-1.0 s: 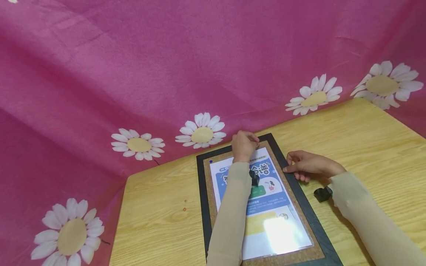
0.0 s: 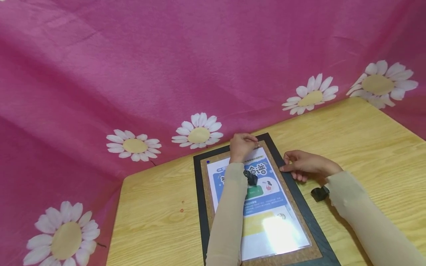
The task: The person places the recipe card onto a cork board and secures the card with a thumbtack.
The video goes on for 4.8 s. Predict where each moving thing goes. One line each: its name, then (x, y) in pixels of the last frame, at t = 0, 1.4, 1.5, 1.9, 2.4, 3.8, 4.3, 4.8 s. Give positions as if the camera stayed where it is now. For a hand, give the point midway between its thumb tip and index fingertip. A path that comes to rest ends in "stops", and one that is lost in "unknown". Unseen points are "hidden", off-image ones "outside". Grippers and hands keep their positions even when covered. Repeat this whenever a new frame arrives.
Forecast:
left hand: (259, 142) (254, 142) (254, 143) (255, 145) (253, 143) (207, 163) (182, 178) (184, 203)

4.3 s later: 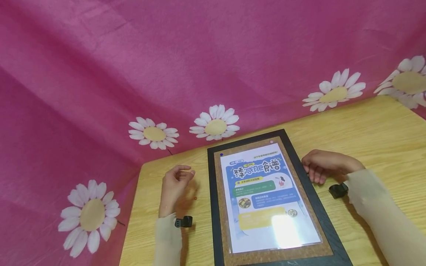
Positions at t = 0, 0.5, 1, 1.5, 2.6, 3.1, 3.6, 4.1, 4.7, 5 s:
bright pink thumbtack: (195, 199) (195, 199) (196, 198) (195, 199) (195, 198) (203, 193) (214, 189) (227, 195) (272, 221) (289, 232)
left hand: (197, 169) (198, 193) (199, 193) (199, 197) (198, 193) (208, 187) (216, 183) (230, 187) (272, 217) (289, 228)

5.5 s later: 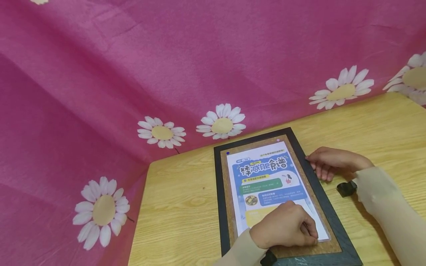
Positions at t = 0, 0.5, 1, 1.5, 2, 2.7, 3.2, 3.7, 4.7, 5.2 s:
bright pink thumbtack: (316, 242) (318, 249) (321, 250) (321, 247) (321, 244) (322, 250) (323, 251) (322, 249) (321, 246) (321, 245)
left hand: (315, 237) (313, 241) (319, 246) (317, 245) (321, 239) (319, 238) (320, 243) (317, 242) stops

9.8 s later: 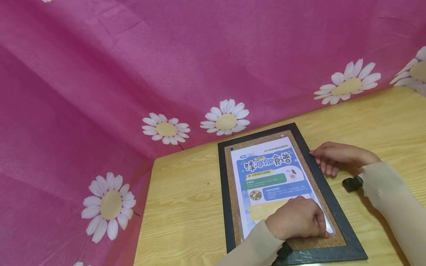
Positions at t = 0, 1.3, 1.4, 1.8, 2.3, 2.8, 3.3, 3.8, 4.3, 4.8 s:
light pink thumbtack: (208, 184) (208, 184) (208, 184) (208, 184) (208, 184) (207, 184) (208, 184) (209, 182) (212, 176) (230, 173)
left hand: (323, 231) (302, 199) (291, 188) (240, 165) (210, 175) (210, 180) (207, 179) (209, 182) (214, 173) (232, 166)

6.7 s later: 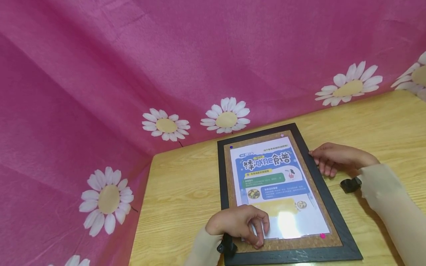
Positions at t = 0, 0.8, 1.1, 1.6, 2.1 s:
left hand: (264, 235) (255, 230) (256, 230) (256, 229) (253, 228)

